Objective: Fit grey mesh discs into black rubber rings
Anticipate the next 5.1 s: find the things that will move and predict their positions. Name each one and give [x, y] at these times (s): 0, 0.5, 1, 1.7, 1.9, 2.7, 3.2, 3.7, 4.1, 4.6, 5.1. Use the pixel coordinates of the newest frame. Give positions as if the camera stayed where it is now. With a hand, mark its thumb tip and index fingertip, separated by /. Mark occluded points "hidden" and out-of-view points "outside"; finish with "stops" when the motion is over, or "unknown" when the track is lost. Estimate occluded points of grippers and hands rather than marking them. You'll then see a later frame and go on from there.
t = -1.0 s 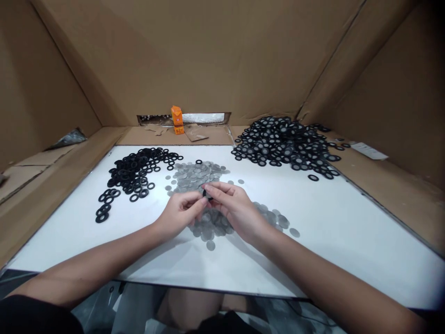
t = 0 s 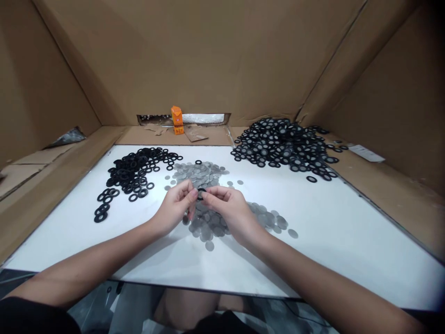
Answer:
grey mesh disc: hidden hidden hidden hidden hidden hidden hidden hidden hidden [224, 187] [205, 194]
left hand: [198, 190]/[190, 200] [202, 190]/[190, 201] [203, 190]/[193, 201] [199, 192]/[192, 202] [200, 189]/[191, 200] [206, 199]/[195, 204] [175, 170]/[179, 166] [168, 172]/[171, 171] [153, 172]/[151, 170] [148, 161]/[146, 167] [202, 183]/[198, 192]
right hand: [202, 192]/[200, 198] [199, 195]/[201, 201] [200, 195]/[203, 200] [200, 195]/[199, 203] [200, 197]/[200, 203] [211, 197]/[200, 198] [237, 161]/[237, 160] [228, 182]/[228, 185] [221, 202]/[225, 198] [226, 186]/[221, 190] [205, 195]/[206, 200]

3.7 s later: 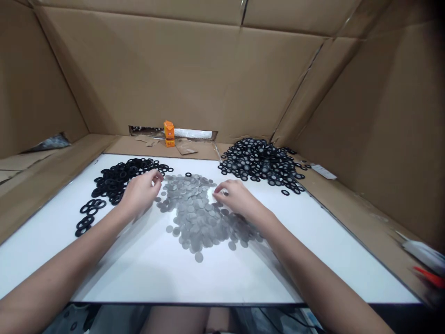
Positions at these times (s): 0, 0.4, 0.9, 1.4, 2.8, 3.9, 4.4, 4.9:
black rubber ring: hidden hidden hidden [191, 199] [194, 204] [196, 207] stops
grey mesh disc: hidden hidden [212, 198] [195, 204] [195, 205] hidden hidden hidden
left hand: [160, 182]/[162, 182] [143, 182]/[140, 179] [138, 171]/[136, 176] [193, 193]/[188, 202] [195, 201]/[188, 211] [196, 202]/[189, 211] [195, 199]/[185, 209] [193, 203]/[185, 211]
right hand: [216, 193]/[215, 196] [209, 213]/[213, 209] [214, 197]/[210, 200] [195, 206]/[196, 210] [193, 207]/[194, 204] [196, 208]/[202, 205] [194, 204]/[195, 193] [199, 213]/[193, 195]

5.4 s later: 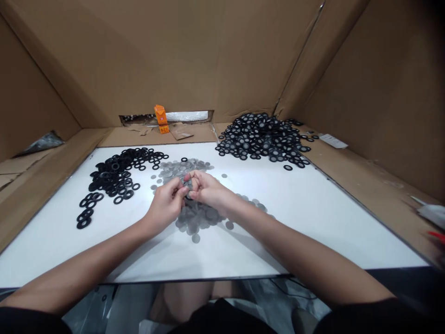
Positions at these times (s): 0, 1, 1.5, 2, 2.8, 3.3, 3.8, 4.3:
black rubber ring: [189, 195] [183, 184] [183, 189] [184, 190] [182, 189] [183, 192] [180, 183] [179, 191]
left hand: [186, 187]/[181, 196] [183, 181]/[177, 195] [182, 183]/[176, 196] [182, 183]/[176, 196] [182, 184]/[175, 197] [185, 185]/[174, 201] [176, 181]/[173, 198] [181, 183]/[170, 196]
right hand: [190, 195]/[186, 181] [184, 178]/[184, 188] [183, 188]/[185, 190] [184, 189]/[185, 191] [182, 189]/[184, 191] [180, 195]/[188, 197] [178, 182]/[179, 188] [176, 191]/[181, 199]

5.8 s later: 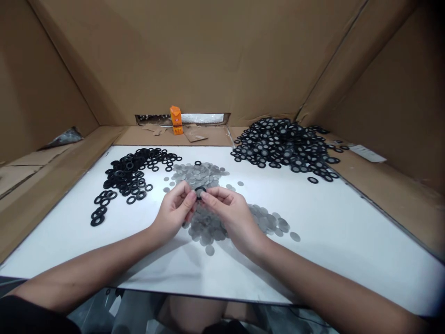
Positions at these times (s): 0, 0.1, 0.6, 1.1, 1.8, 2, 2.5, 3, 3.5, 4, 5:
black rubber ring: [200, 192] [202, 193] [201, 196] [201, 196] [201, 197] [202, 198] [200, 194] [202, 197] [200, 204] [200, 200] [200, 197]
grey mesh disc: [200, 194] [202, 195] hidden hidden hidden hidden [200, 195] [202, 198] [200, 205] [201, 202] [200, 198]
left hand: [196, 192]/[188, 203] [198, 195]/[190, 205] [198, 194]/[189, 205] [197, 190]/[189, 204] [199, 191]/[190, 204] [201, 195]/[191, 206] [201, 192]/[196, 201] [205, 195]/[197, 201] [201, 205]/[194, 209] [205, 199]/[194, 204] [200, 194]/[193, 206]
right hand: [201, 193]/[201, 199] [201, 194]/[202, 197] [198, 197]/[203, 204] [199, 196]/[202, 204] [200, 195]/[204, 201] [201, 200]/[201, 204] [204, 194]/[200, 188] [201, 202]/[200, 192] [201, 198]/[202, 201] [203, 193]/[204, 202] [197, 206]/[196, 191]

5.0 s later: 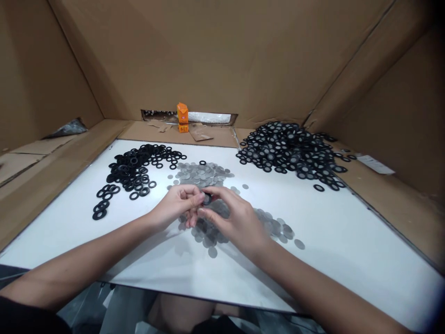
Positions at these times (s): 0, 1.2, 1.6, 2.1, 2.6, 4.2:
left hand: [207, 195]/[198, 207] [213, 201]/[202, 206] [211, 204]/[203, 209] [212, 207]/[205, 210] [214, 205]/[204, 213] [209, 196]/[204, 200]
right hand: [203, 207]/[202, 192] [204, 209]/[208, 197] [204, 210]/[202, 201] [208, 209]/[212, 209] [208, 210]/[215, 211] [208, 207]/[212, 203]

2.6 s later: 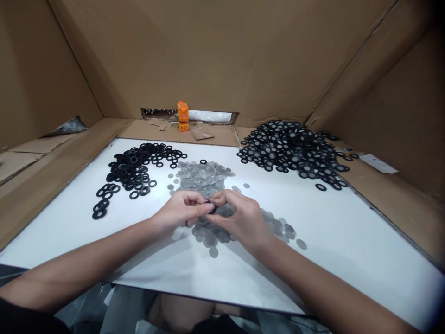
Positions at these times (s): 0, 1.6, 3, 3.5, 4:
left hand: [215, 205]/[205, 213] [210, 195]/[205, 200] [157, 158]/[158, 160] [144, 162]/[141, 157] [144, 156]/[141, 157]
right hand: [209, 210]/[216, 211] [209, 207]/[213, 202] unknown

